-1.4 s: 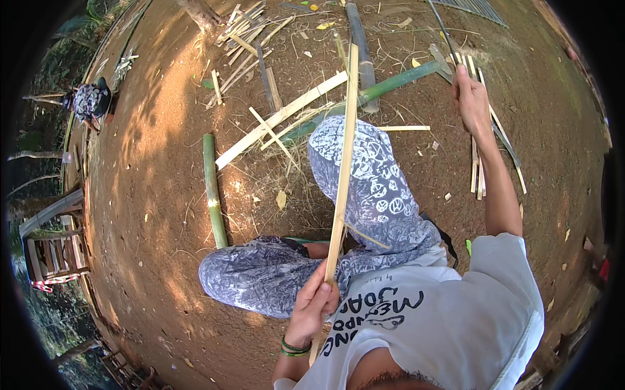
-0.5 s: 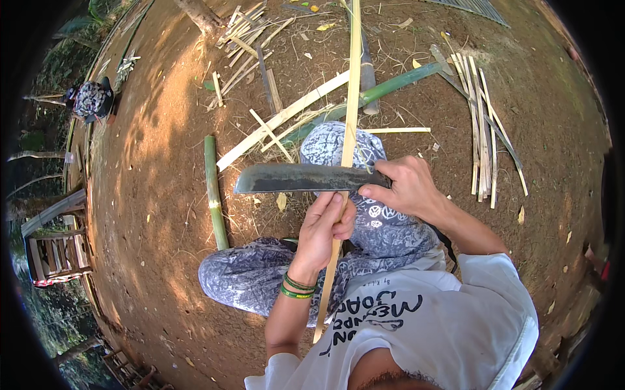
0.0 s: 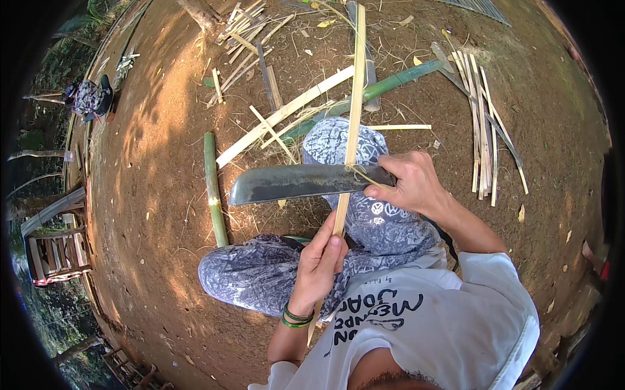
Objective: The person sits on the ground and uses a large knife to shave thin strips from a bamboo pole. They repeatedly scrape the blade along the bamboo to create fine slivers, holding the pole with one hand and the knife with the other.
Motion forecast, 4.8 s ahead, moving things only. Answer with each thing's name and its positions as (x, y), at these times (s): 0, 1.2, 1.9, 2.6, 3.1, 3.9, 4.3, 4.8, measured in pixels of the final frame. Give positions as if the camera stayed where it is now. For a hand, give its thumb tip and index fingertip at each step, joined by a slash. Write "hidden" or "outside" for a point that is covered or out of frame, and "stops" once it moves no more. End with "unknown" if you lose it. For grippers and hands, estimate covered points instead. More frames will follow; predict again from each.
large steel machete: (322, 180) (458, 14) (324, 179) (326, 200) (361, 102) (322, 199) stops
long pale bamboo strip: (349, 168) (334, 209) (334, 154) (335, 171) (337, 211) (342, 174) (338, 174) (345, 180)
left hand: (337, 237)/(334, 206) (323, 288)/(324, 261) (334, 184)/(333, 157) (329, 217)/(338, 197) (327, 273)/(327, 244) (338, 205)/(350, 195) (335, 201)/(345, 187) (338, 210)/(349, 223)
right hand: (363, 195)/(392, 178) (467, 41)/(468, 73) (363, 193)/(388, 178) (356, 209)/(386, 187) (393, 138)/(402, 143) (358, 212)/(378, 184) (353, 213)/(381, 190) (356, 215)/(384, 189)

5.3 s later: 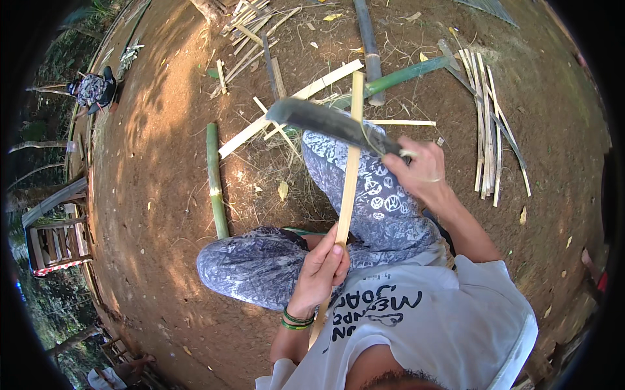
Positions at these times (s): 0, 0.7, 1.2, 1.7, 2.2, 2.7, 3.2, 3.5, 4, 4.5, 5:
large steel machete: (344, 129) (356, 109) (328, 176) (391, 45) (318, 186) (323, 199) (325, 204) (342, 152) (322, 195) (323, 199) (329, 198)
long pale bamboo strip: (346, 210) (327, 197) (339, 192) (347, 207) (341, 166) (349, 171) (351, 182) (357, 209) (344, 176) (350, 190) (351, 194)
left hand: (337, 243)/(345, 219) (324, 227)/(333, 206) (338, 202)/(346, 184) (335, 242)/(340, 211) (326, 181)/(332, 151) (300, 186)/(341, 158) (311, 216)/(355, 228) (334, 242)/(345, 212) (341, 203)/(343, 176) (335, 193)/(345, 189) (347, 204)/(355, 182)
right hand: (374, 171)/(398, 162) (394, 137)/(405, 138) (363, 188)/(391, 173) (416, 93)/(419, 100) (359, 200)/(386, 183) (356, 210)/(386, 190) (359, 213)/(389, 190) (376, 175)/(392, 164) (361, 203)/(388, 183) (361, 207)/(388, 187) (363, 209)/(390, 185)

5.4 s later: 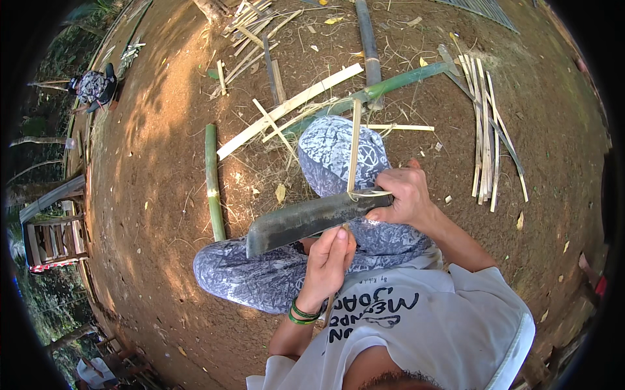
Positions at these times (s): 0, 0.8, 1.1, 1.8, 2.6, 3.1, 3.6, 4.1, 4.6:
large steel machete: (327, 213) (375, 67) (326, 114) (192, 68) (196, 104) (200, 116) (194, 97) (202, 94) (209, 56)
long pale bamboo strip: (346, 222) (336, 222) (339, 213) (279, 233) (245, 229) (251, 223) (256, 227) (259, 233) (229, 241)
left hand: (342, 230)/(350, 245) (329, 235)/(331, 206) (337, 226)/(335, 195) (279, 256)/(273, 225) (251, 215)/(231, 194) (252, 198)/(239, 191) (256, 205)/(246, 200) (259, 212)/(252, 206) (225, 224)/(221, 221)
right hand: (362, 220)/(389, 194) (383, 155)/(385, 152) (355, 178)/(361, 178) (263, 110)/(281, 108) (236, 110)/(225, 103) (236, 117)/(239, 114) (239, 107)/(232, 106) (242, 100)/(236, 103) (243, 66)/(236, 61)

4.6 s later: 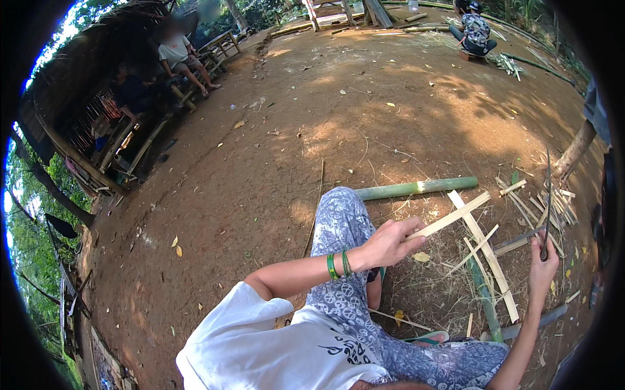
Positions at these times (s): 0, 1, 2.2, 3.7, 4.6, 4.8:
large steel machete: (548, 207) (555, 199) (568, 226) (470, 234) (554, 197) (462, 244)
long pale bamboo strip: (405, 240) (440, 270) (454, 255) (498, 232) (490, 233) (493, 233)
left hand: (423, 240)/(423, 232) (460, 269)/(460, 260) (415, 277)/(425, 285) (487, 231)/(499, 220) (462, 249)/(481, 237) (480, 234)/(495, 232)
right hand: (537, 242)/(541, 233) (526, 235)/(528, 226) (549, 236)/(538, 232) (479, 268)/(495, 263) (546, 251)/(542, 255) (475, 276)/(495, 275)

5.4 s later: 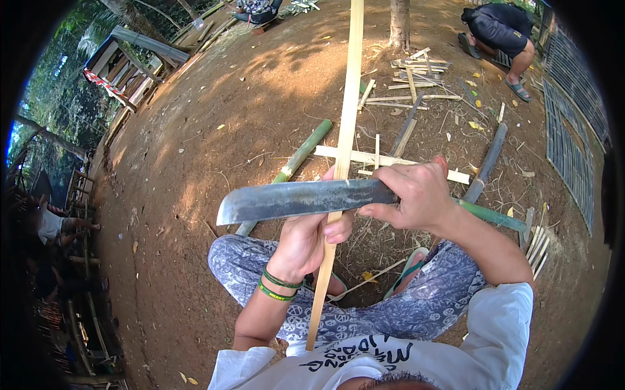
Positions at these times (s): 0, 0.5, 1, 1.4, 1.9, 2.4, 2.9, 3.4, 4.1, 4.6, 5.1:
large steel machete: (325, 196) (328, 188) (357, 133) (381, 90) (451, 71) (397, 84) (407, 88) (328, 195) (330, 193) (338, 170) (341, 155)
long pale bamboo strip: (342, 171) (348, 163) (344, 171) (359, 182) (364, 187) (362, 183) (375, 181) (360, 164) (364, 160) (353, 157) (349, 167)
left hand: (324, 192)/(339, 166) (326, 209)/(342, 180) (305, 251)/(324, 221) (315, 254)/(331, 231) (323, 255)/(335, 230) (351, 223)/(348, 187) (353, 223)/(356, 193) (349, 188)/(355, 159) (338, 212)/(354, 187) (332, 214)/(340, 183) (327, 218)/(339, 190)
right hand: (361, 210)/(390, 187) (369, 198)/(394, 178) (397, 159)/(418, 154) (396, 151)/(399, 151) (427, 121)/(429, 134) (388, 143)/(390, 150) (407, 127)/(402, 140) (361, 212)/(381, 185) (368, 204)/(393, 180) (368, 207)/(394, 179) (371, 195)/(394, 175)

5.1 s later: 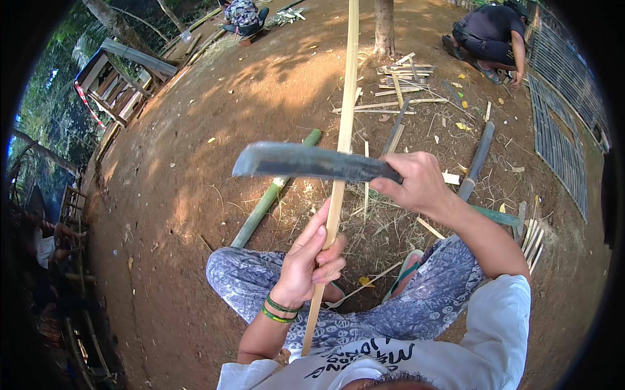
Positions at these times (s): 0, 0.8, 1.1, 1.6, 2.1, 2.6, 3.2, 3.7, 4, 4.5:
large steel machete: (332, 165) (323, 195) (324, 219) (373, 88) (318, 191) (338, 121) (324, 177) (322, 222) (322, 198) (325, 194)
long pale bamboo strip: (340, 175) (339, 171) (335, 173) (338, 187) (353, 181) (354, 187) (347, 184) (339, 182) (342, 177) (340, 175)
left hand: (321, 226)/(332, 198) (321, 229)/(332, 198) (318, 227)/(330, 201) (316, 241)/(331, 212) (328, 206)/(345, 183) (328, 218)/(348, 196) (293, 208)/(344, 191) (292, 213)/(332, 193) (292, 219)/(339, 199) (298, 219)/(342, 202)
right hand: (363, 202)/(384, 181) (361, 207)/(388, 185) (358, 229)/(378, 195) (399, 138)/(409, 154) (354, 221)/(362, 185) (370, 167)/(381, 175) (358, 202)/(388, 187) (354, 225)/(388, 199) (363, 211)/(396, 192) (359, 215)/(391, 193)

